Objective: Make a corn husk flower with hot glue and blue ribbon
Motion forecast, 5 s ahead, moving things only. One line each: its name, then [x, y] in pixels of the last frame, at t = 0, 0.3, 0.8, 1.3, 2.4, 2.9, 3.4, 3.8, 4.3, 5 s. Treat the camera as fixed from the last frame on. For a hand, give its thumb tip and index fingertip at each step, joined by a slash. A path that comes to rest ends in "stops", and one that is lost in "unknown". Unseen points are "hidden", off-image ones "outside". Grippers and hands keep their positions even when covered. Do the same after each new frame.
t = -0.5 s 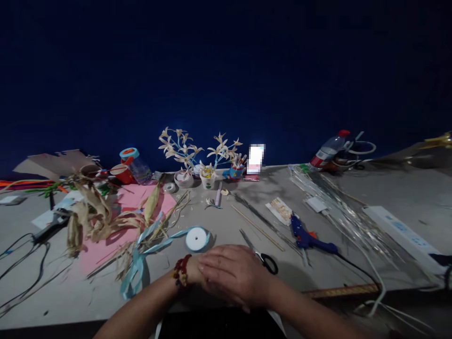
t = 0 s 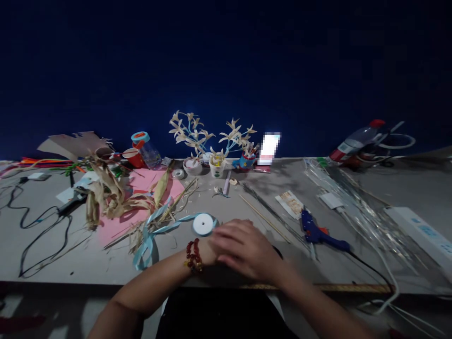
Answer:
right hand: [224, 255]/[215, 240] [225, 249]/[223, 252] [277, 202]/[283, 214] [254, 213]/[253, 220] [247, 234]/[238, 227] [274, 213]/[273, 219] [276, 218]/[279, 224] [248, 231]/[245, 232] [246, 233]/[239, 231] [242, 225]/[242, 233]

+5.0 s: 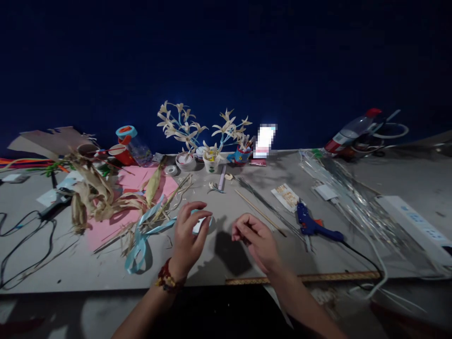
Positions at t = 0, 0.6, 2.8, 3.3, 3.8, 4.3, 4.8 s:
left hand: [207, 218]/[212, 216] [213, 224]/[219, 221] unknown
right hand: [238, 223]/[239, 231] [235, 225]/[238, 233] [176, 303]/[165, 257] unknown

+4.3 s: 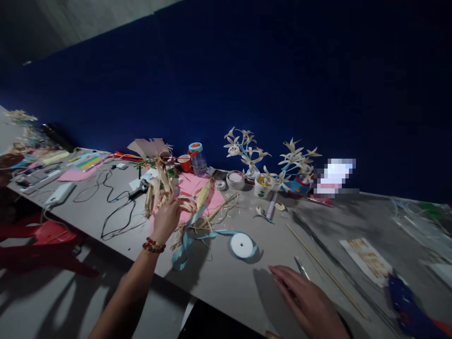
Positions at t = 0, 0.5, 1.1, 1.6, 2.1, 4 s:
left hand: [180, 206]/[185, 204] [199, 189]/[197, 184] [200, 200]/[198, 199] [216, 234]/[213, 229] [192, 198]/[194, 196] unknown
right hand: [279, 283]/[267, 270] [281, 288]/[268, 276] [276, 279]/[265, 272] [255, 272]/[246, 270] [259, 276]/[251, 275] [264, 279]/[253, 278]

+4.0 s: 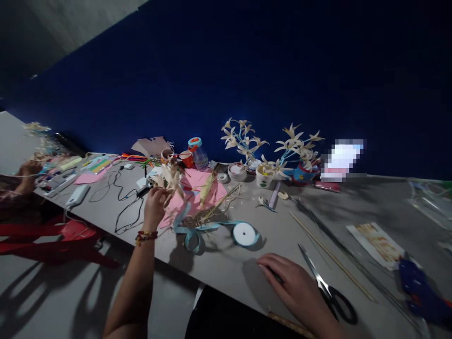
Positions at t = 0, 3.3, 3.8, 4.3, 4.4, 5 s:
large bunch of dried corn husks: hidden [167, 202] [176, 206] [185, 209] stops
tangle of thin corn husk strips: [194, 226] [224, 234] [291, 286] [319, 300] [323, 302] [338, 297]
right hand: [265, 265]/[256, 265] [236, 209]/[231, 205] [283, 245]/[281, 238] unknown

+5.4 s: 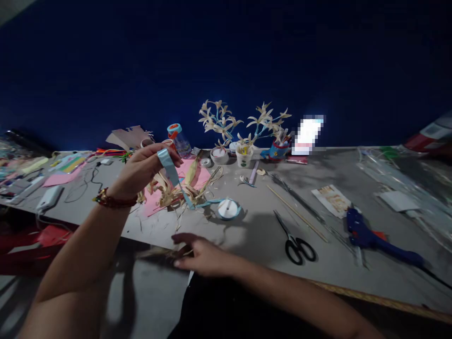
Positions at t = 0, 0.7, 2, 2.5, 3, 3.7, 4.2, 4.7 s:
spool of light blue ribbon: [228, 209] [210, 208] [230, 203] [224, 197] [226, 203] stops
large bunch of dried corn husks: [165, 193] [165, 193] [165, 193] [165, 193] [165, 193] [168, 184] [133, 192] [180, 202]
tangle of thin corn husk strips: [168, 254] [179, 222] [180, 260] hidden hidden hidden hidden hidden
left hand: [169, 153]/[176, 158] [186, 155]/[193, 164] [123, 172]/[132, 174] [129, 198]/[141, 202] unknown
right hand: [179, 255]/[176, 236] [192, 236]/[185, 233] [196, 251]/[190, 254] [210, 227]/[205, 217] [229, 214]/[223, 200] [239, 214]/[236, 203] [216, 213]/[212, 209] [195, 203]/[195, 200]

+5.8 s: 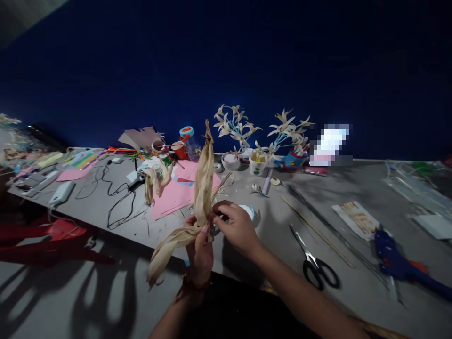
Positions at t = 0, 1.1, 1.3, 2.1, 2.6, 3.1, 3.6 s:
large bunch of dried corn husks: [201, 212] [200, 207] [192, 202] [177, 209] [179, 205] [191, 203] [184, 211]
left hand: [204, 225]/[196, 216] [188, 222]/[186, 212] [187, 224]/[191, 216] unknown
right hand: [214, 215]/[212, 218] [210, 225]/[208, 220] [202, 229]/[191, 216] [199, 236]/[197, 220] [196, 230]/[203, 233] [206, 214]/[215, 227] [209, 216]/[212, 226]

